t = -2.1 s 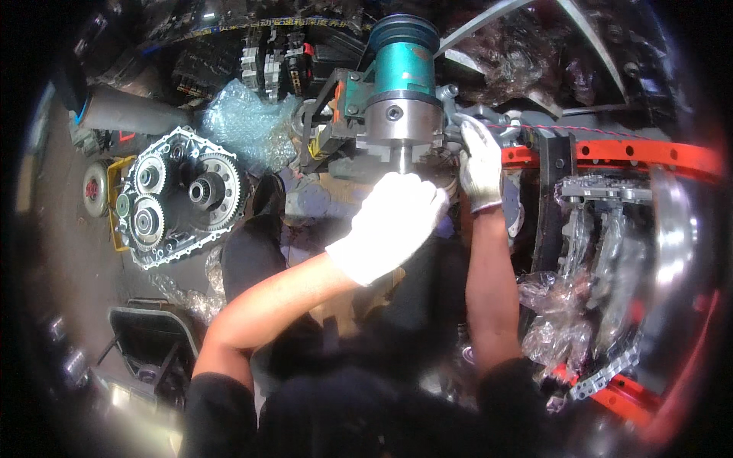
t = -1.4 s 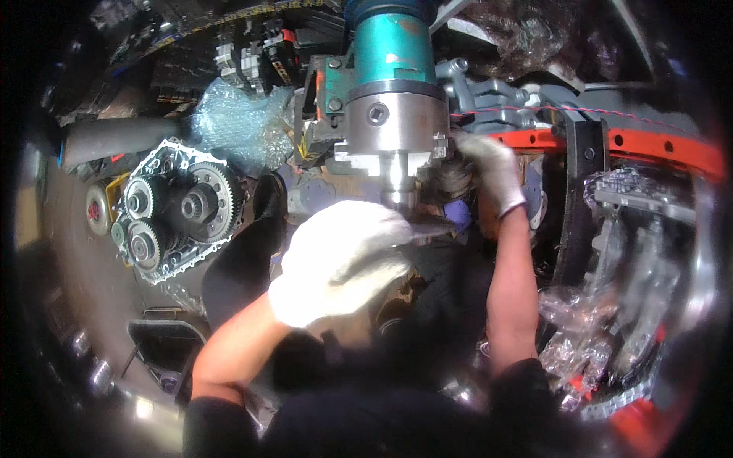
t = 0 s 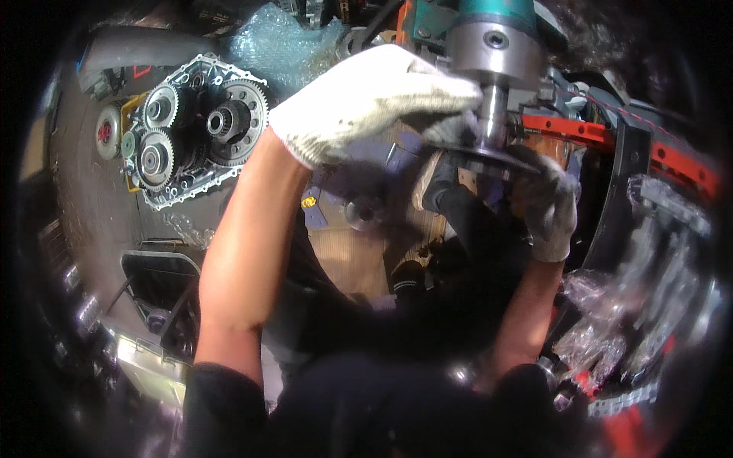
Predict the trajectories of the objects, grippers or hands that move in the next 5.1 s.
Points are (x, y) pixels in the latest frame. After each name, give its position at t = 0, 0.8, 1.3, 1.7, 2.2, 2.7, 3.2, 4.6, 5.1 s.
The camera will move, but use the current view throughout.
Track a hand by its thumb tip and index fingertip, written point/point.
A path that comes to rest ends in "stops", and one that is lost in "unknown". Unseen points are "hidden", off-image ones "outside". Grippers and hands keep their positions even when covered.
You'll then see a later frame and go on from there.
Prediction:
purple sandpaper piece: hidden hidden hidden (392, 183) (415, 212) (430, 183) (543, 176) (502, 154) (498, 153)
left hand: (457, 102)/(466, 111) (343, 193)/(339, 190) (359, 206)/(356, 196) (392, 175)/(385, 165) (404, 182)/(399, 182) (408, 192)/(406, 183) (389, 88)/(390, 86) (345, 47)/(352, 54) (341, 56)/(340, 58)
right hand: (540, 180)/(535, 153) (547, 170)/(520, 135) (554, 193)/(523, 144) (527, 142)/(516, 124) (436, 225)/(422, 186) (456, 203)/(447, 163) (547, 181)/(545, 157) (476, 189)/(495, 143) (474, 186)/(492, 145)

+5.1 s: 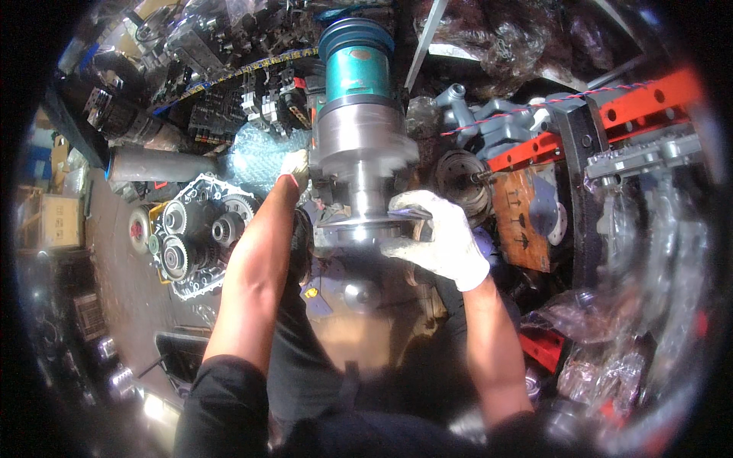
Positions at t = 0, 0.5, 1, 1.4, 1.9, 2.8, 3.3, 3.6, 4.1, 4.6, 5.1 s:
left hand: (309, 162)/(310, 163) (303, 157)/(298, 157) (366, 238)/(354, 204) (367, 237)/(347, 200) (366, 237)/(352, 206) (373, 243)/(372, 206) (372, 240)/(370, 206) (372, 240)/(369, 208) (372, 240)/(370, 204) stops
right hand: (389, 250)/(398, 208) (386, 239)/(395, 201) (379, 232)/(393, 196) stops

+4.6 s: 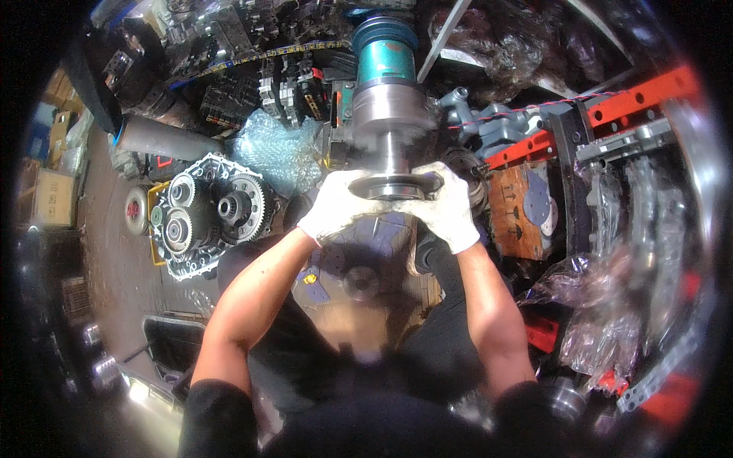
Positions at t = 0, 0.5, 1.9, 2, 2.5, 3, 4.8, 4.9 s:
right hand: (395, 203)/(416, 177) (393, 202)/(416, 175) (394, 204)/(416, 175) (392, 204)/(416, 176) (393, 205)/(416, 175) (409, 211)/(413, 173) (402, 206)/(413, 162) (402, 206)/(412, 163)

